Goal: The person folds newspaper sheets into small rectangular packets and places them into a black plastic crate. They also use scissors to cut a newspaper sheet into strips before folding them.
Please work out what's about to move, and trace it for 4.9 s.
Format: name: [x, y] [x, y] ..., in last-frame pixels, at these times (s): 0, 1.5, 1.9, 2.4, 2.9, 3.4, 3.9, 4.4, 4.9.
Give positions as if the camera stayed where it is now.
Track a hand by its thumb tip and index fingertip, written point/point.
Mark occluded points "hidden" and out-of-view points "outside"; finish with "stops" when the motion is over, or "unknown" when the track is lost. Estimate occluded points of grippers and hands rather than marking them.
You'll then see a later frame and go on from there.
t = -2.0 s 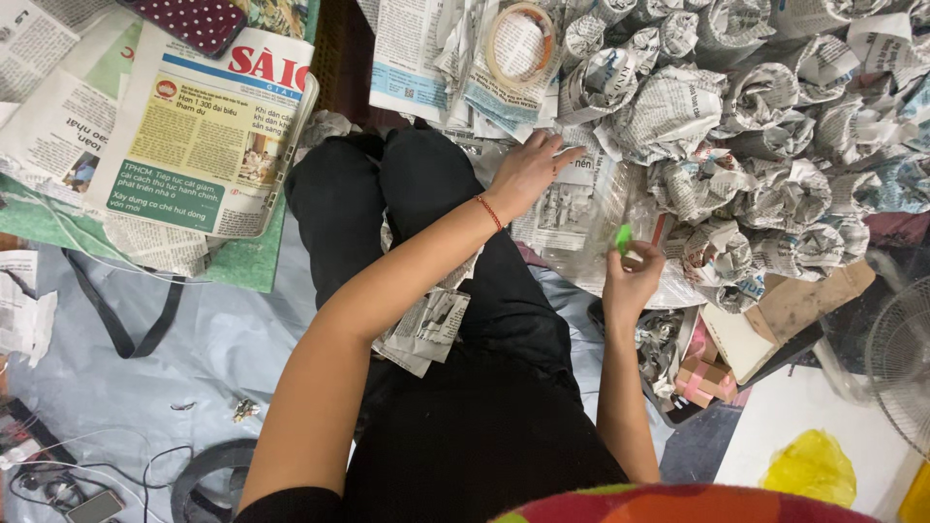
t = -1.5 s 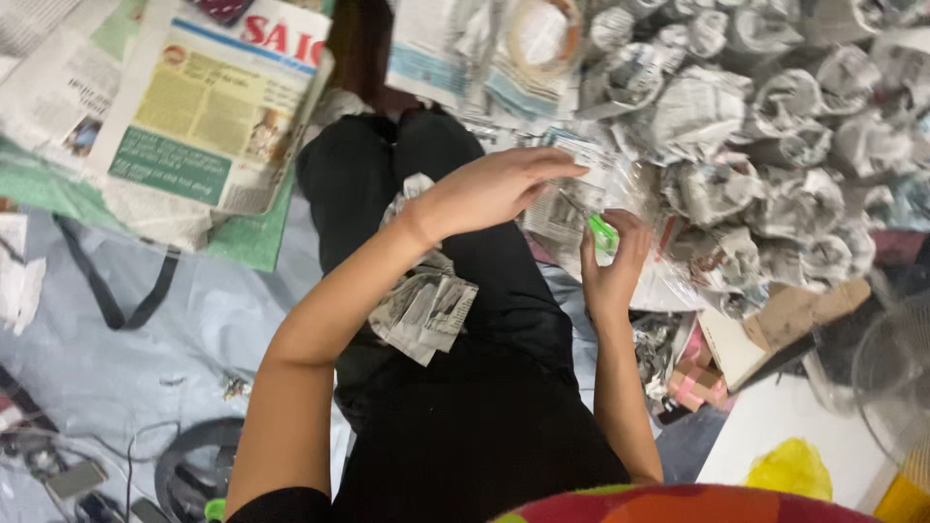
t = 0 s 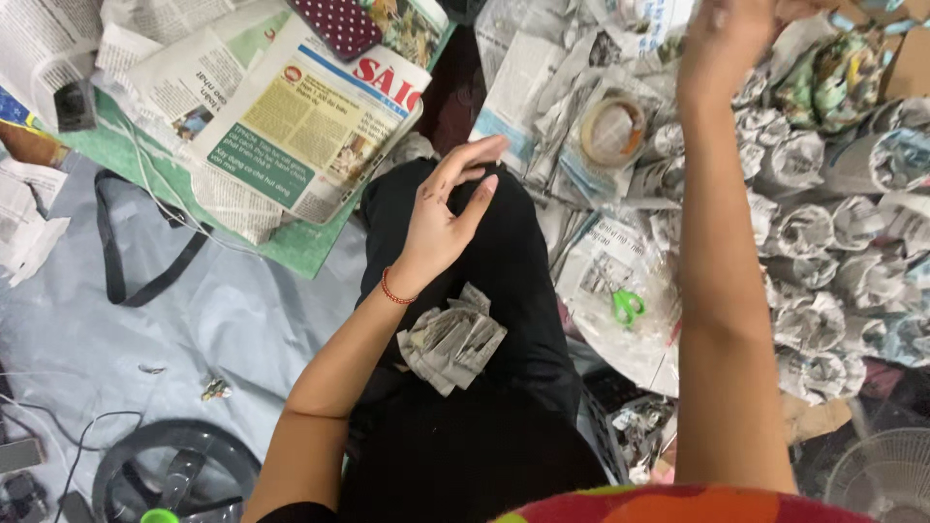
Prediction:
folded newspaper packet with blue headline: hidden [508, 319] [543, 313] [561, 295] [556, 298] [591, 295] [600, 254] [609, 265] [612, 259]
left hand: [495, 187]/[500, 149] [494, 347]/[508, 293] [518, 339]/[519, 284] [538, 304]/[540, 276] [525, 273]/[530, 224] [585, 305]/[588, 278] [588, 247]/[584, 239] [583, 261]/[607, 236] [593, 290]/[606, 239]
right hand: [707, 16]/outside [530, 299]/[540, 289] [574, 294]/[597, 294] [565, 298]/[604, 288] [566, 339]/[571, 334] [550, 345]/[575, 317] [613, 303]/[629, 299] [623, 316]/[649, 315] [620, 309]/[651, 303]

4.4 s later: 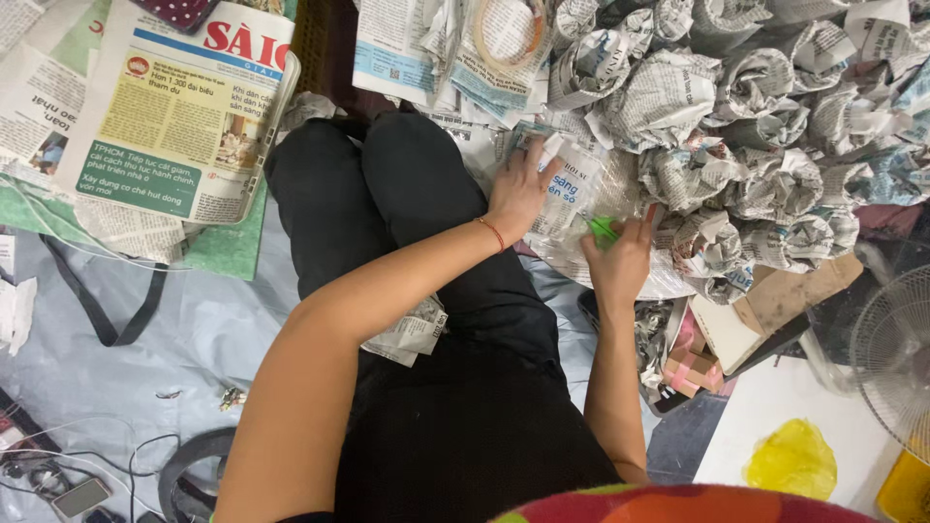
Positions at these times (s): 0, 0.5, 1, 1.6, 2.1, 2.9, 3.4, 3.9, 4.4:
green-handled scissors: [599, 228] [600, 224] [566, 217] [544, 238] [544, 238] [544, 238] [575, 231] [598, 225] [569, 212]
folded newspaper packet with blue headline: [564, 185] [564, 178] [560, 180] [537, 190] [537, 190] [537, 190] hidden hidden hidden
folded newspaper packet with small print: hidden hidden hidden [405, 311] [447, 287] [451, 248] [520, 228] [564, 198] [569, 183]
left hand: [539, 187]/[557, 153] [555, 216]/[556, 157] [517, 199]/[532, 162] [415, 335]/[410, 286] [415, 288]/[412, 272] [424, 251]/[422, 222] [506, 226]/[494, 154] [536, 188]/[573, 168] [529, 179]/[575, 145]
right hand: [591, 234]/[617, 226] [587, 228]/[617, 214] [575, 221]/[588, 198] [428, 322]/[425, 305] [487, 233]/[486, 234] [500, 239]/[494, 240] [570, 221]/[584, 203] [596, 229]/[606, 223] [571, 226]/[578, 200]

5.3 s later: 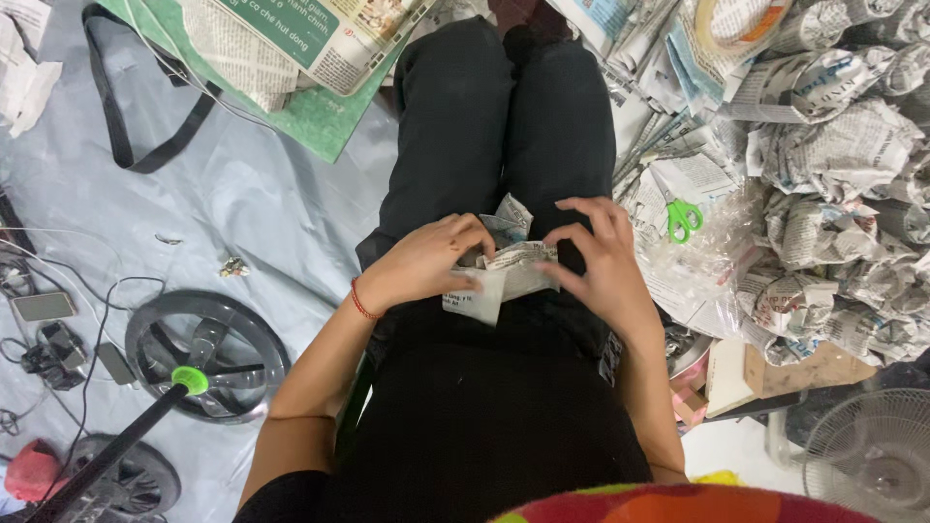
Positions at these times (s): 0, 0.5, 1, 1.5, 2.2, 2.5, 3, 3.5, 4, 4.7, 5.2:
folded newspaper sheets with blue label: [500, 276] [515, 236] [524, 220] [579, 192] [548, 207] [548, 211] [528, 186] [510, 207] [533, 199] [571, 177] [562, 185]
left hand: [478, 292]/[486, 260] [493, 215]/[493, 205] [488, 188]/[489, 175] [484, 166]/[477, 151] [524, 181]/[533, 164] [559, 240]/[544, 167] [457, 170]/[456, 118] [470, 159]/[484, 135] [523, 167]/[467, 99] [521, 195]/[545, 144] [487, 171]/[499, 162]
right hand: [538, 266]/[553, 245] [577, 229]/[574, 220] [560, 239]/[562, 221] [629, 210]/[635, 206] [560, 216]/[561, 204] [559, 217]/[562, 216] [565, 212]/[567, 198] [539, 232]/[528, 221] [536, 232]/[542, 221] [555, 222]/[577, 197] [603, 188]/[604, 172]

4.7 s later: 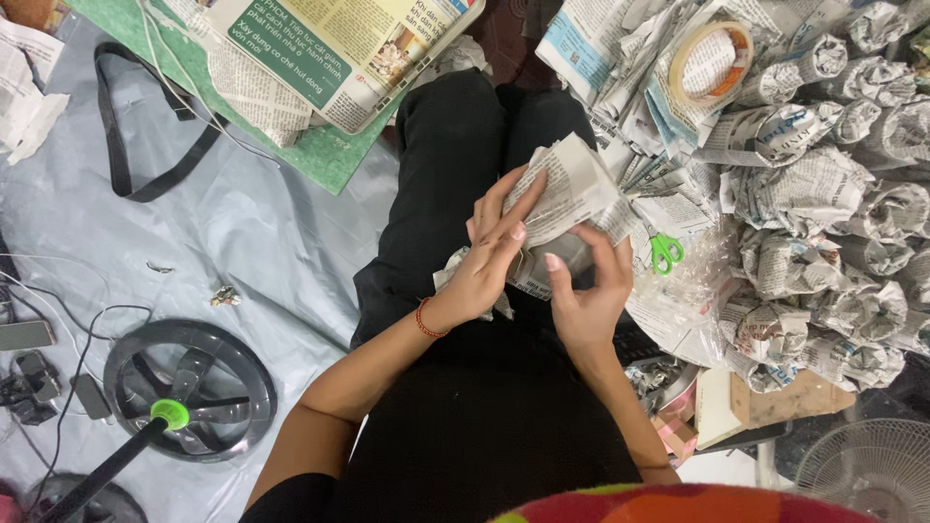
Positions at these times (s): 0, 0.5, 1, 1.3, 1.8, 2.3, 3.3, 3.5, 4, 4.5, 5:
folded newspaper sheets with blue label: [564, 211] [555, 220] [547, 230] [548, 219] [544, 220] [549, 226] [439, 158] [445, 166] [509, 185] [508, 172] [435, 167]
crumpled newspaper scrap with yellow patch: hidden hidden hidden hidden hidden hidden [494, 287] [530, 289] [555, 255] [536, 226] [589, 235]
left hand: [520, 226]/[541, 180] [487, 205]/[497, 196] [516, 242]/[511, 205] [516, 238]/[507, 192] [511, 244]/[523, 200] [521, 252]/[527, 192] [425, 187]/[437, 168] [429, 190]/[451, 199] [481, 249]/[507, 210] [515, 249]/[517, 236] [451, 211]/[453, 186]
right hand: [551, 251]/[571, 229] [594, 221]/[594, 206] [590, 223]/[588, 202] [568, 230]/[570, 209] [546, 236]/[544, 218] [570, 226]/[620, 193] [502, 301]/[508, 296] [563, 286]/[575, 287] [600, 245]/[619, 229] [532, 252]/[570, 216] [607, 252]/[631, 214]

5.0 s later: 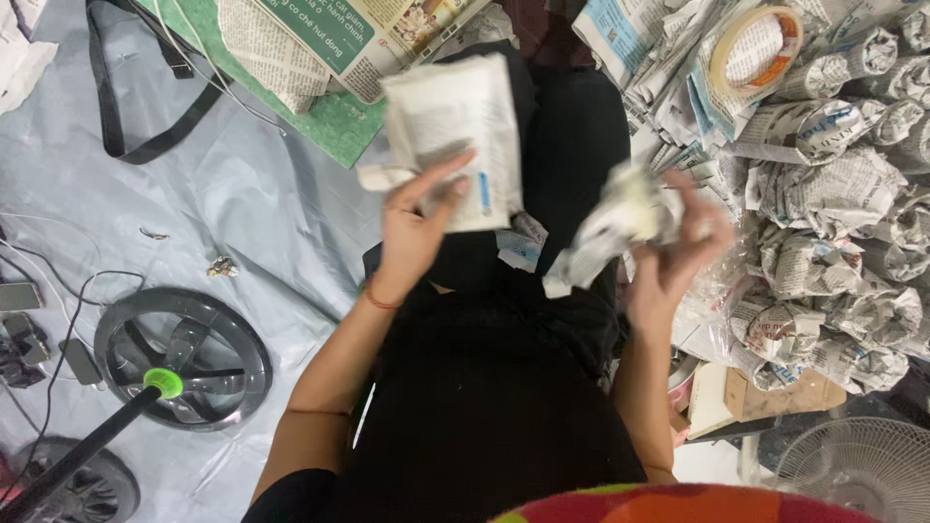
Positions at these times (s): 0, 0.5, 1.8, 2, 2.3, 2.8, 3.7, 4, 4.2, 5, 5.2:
green-handled scissors: [682, 244] [682, 244] [682, 244] [682, 244] [682, 244] [682, 244] [708, 256] [716, 260] [749, 279] [704, 221] [712, 224]
folded newspaper sheets with blue label: [455, 142] [480, 148] [568, 186] [562, 186] [569, 228] [611, 238] [687, 221] [674, 207] [676, 210] [734, 203] [734, 203]
crumpled newspaper scrap with yellow patch: [610, 225] [490, 277] [490, 277] [490, 277] [490, 277] [490, 277] [490, 277] [490, 277] [490, 277] [506, 271] [520, 267]
newspaper piece with blue print: [520, 244] [529, 245] [599, 208] [594, 201] [618, 204] [657, 213] [695, 227] [682, 212] [685, 213] [737, 202] [737, 202]
left hand: [469, 191]/[473, 165] [465, 192]/[498, 172] [552, 238]/[561, 226] [548, 233]/[554, 236] [547, 240]/[553, 236] [576, 283]/[599, 217] [655, 216]/[693, 140] [643, 201]/[643, 137] [644, 200]/[645, 136] [529, 271]/[532, 228] [512, 256]/[505, 249]
right hand: [628, 244]/[659, 207] [529, 246]/[542, 223] [579, 246]/[623, 224] [574, 236]/[604, 220] [670, 224]/[670, 214] [660, 197]/[684, 186] [668, 263]/[696, 247] [704, 273]/[722, 268] [719, 286]/[737, 285] [685, 234]/[714, 234] [674, 232]/[706, 220]

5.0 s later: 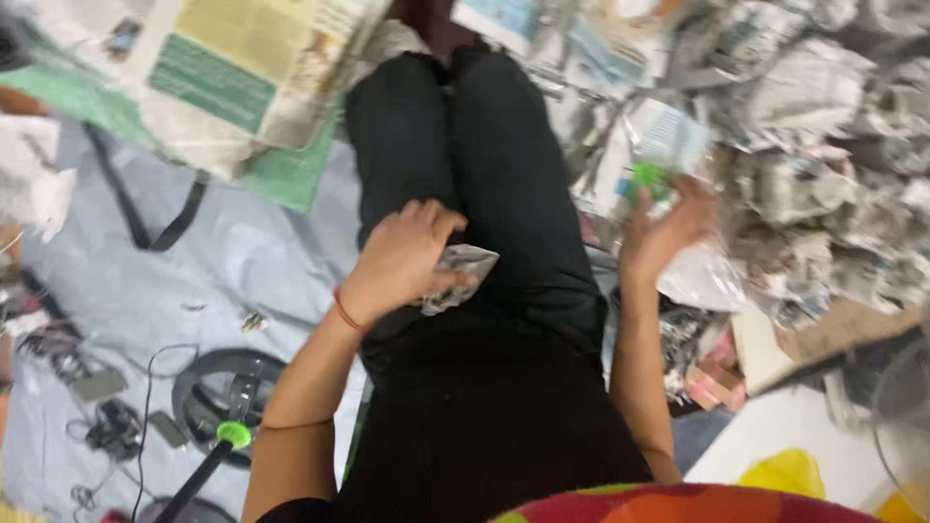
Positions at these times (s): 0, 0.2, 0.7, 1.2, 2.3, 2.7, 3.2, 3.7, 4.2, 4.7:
crumpled newspaper scrap with yellow patch: [458, 276] [475, 268] [502, 270] [464, 47] outside outside outside outside outside outside
left hand: [473, 273]/[468, 230] [459, 261]/[453, 256] [475, 243]/[476, 237] [451, 114]/[428, 37] outside outside outside outside outside outside
right hand: [640, 191]/[670, 184] [612, 197]/[641, 176] [529, 286]/[526, 217] [536, 30]/[562, 0] outside outside outside outside outside outside

